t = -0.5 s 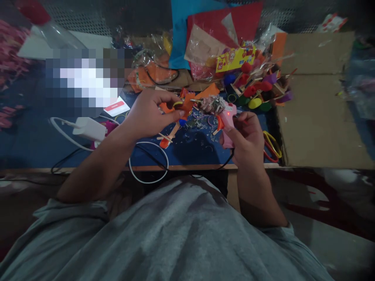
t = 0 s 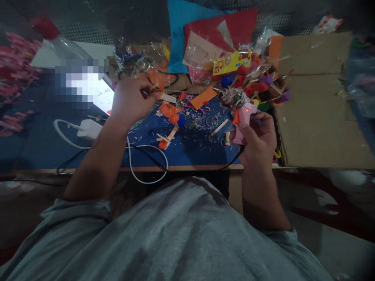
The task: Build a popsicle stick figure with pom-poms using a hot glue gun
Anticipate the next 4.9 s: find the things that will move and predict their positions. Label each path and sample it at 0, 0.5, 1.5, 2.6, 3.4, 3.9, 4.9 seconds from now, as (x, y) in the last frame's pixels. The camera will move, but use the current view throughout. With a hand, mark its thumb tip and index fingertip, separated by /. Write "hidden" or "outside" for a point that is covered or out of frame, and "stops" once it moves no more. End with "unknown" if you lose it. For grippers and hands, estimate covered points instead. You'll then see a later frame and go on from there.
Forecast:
pink hot glue gun: (243, 112) (274, 106) (217, 136) (213, 138) (212, 139) (213, 136) (209, 138)
orange paper scrap with yellow rubber band: (156, 92) (155, 102) (161, 107) stops
left hand: (161, 94)/(153, 97) (159, 105)/(159, 96) (173, 145)/(173, 130) (172, 141)/(171, 133) (175, 142)/(179, 132) (178, 145)/(181, 133) (177, 141)/(173, 131)
right hand: (239, 123)/(253, 121) (254, 120)/(264, 117) (210, 143)/(215, 142) (203, 146)/(204, 146) (203, 146)/(204, 146) (204, 143)/(207, 145) (200, 145)/(203, 149)

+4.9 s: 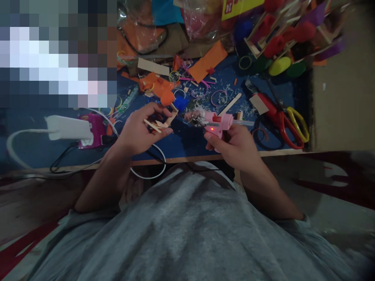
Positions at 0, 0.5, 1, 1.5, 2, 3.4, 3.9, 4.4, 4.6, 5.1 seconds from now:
pink hot glue gun: (213, 123) (205, 125) (201, 125) (201, 125) (206, 123) (209, 122) (205, 126) (202, 129) stops
left hand: (172, 131)/(167, 117) (176, 131)/(165, 110) (173, 131)/(162, 118) (169, 129)/(160, 121) (165, 130)/(161, 118) (161, 133)/(163, 125) stops
right hand: (202, 134)/(207, 138) (196, 137)/(200, 139) (194, 138)/(197, 138) (192, 136)/(198, 140) (191, 134)/(194, 136) (191, 132)/(197, 132) unknown

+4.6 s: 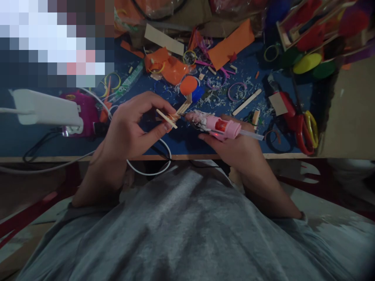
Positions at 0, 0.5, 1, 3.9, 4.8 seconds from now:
right hand: (199, 135)/(212, 134) (195, 139)/(211, 134) (197, 137)/(214, 134) (204, 133)/(219, 134) (205, 131)/(217, 128)

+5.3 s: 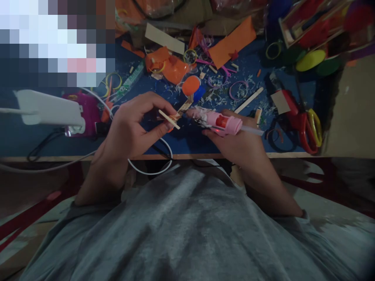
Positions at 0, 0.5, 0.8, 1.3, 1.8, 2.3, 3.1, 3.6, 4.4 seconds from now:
pink hot glue gun: (216, 121) (222, 116) (212, 122) (214, 121) (217, 120) (221, 120) (215, 123) (222, 121) (256, 116)
right hand: (204, 131)/(218, 132) (208, 128)/(217, 126) (204, 131)/(218, 133) (205, 130)/(220, 133) (208, 129)/(223, 132) (210, 128)/(227, 132) (208, 130)/(224, 134) (210, 128)/(224, 131) (234, 147)/(232, 125)

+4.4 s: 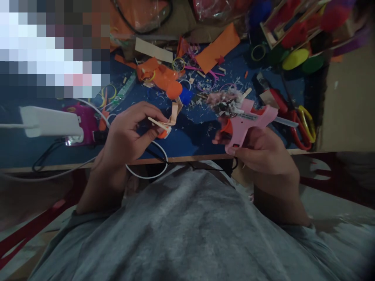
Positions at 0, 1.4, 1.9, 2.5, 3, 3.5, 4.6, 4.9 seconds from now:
pink hot glue gun: (243, 117) (244, 98) stops
popsicle stick figure with orange and blue tops: (172, 114) (170, 119) (168, 124) (169, 125) (169, 125) (170, 121) stops
left hand: (163, 127)/(165, 122) (161, 132)/(167, 129) (160, 134)/(164, 127) (162, 133)/(166, 129) (165, 135)/(169, 122) (164, 136)/(171, 117) (167, 138)/(176, 115) (165, 137)/(174, 113)
right hand: (224, 148)/(221, 127) (179, 129)/(173, 132) (176, 132)/(166, 131) (177, 130)/(168, 130) (178, 129)/(172, 129) (184, 124)/(175, 114) (185, 131)/(168, 120) (185, 130)/(170, 122)

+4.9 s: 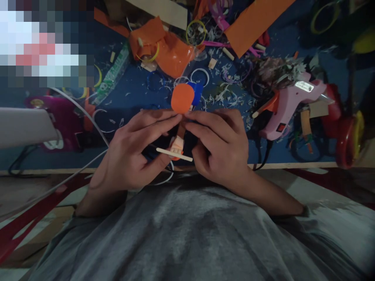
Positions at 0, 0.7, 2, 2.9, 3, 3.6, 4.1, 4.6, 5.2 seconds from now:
pink hot glue gun: (288, 98) (288, 98) (288, 98) (288, 98) (288, 98) (298, 93) (370, 111) (290, 132) (293, 140)
popsicle stick figure with orange and blue tops: (180, 128) (181, 128) (181, 128) (183, 129) (183, 128) (191, 129) (189, 127) (189, 128) (189, 130)
left hand: (173, 148)/(189, 119) (174, 154)/(183, 121) (174, 147)/(174, 143) (170, 145)/(172, 145) (171, 147)/(170, 143) (175, 152)/(181, 144) (180, 156)/(186, 125) unknown
right hand: (199, 139)/(180, 130) (195, 141)/(184, 135) (186, 147)/(172, 145) (207, 146)/(187, 141) (235, 138)/(228, 129) (267, 125)/(311, 104) (323, 145)/outside (259, 163)/(268, 152) (265, 152)/(260, 151)

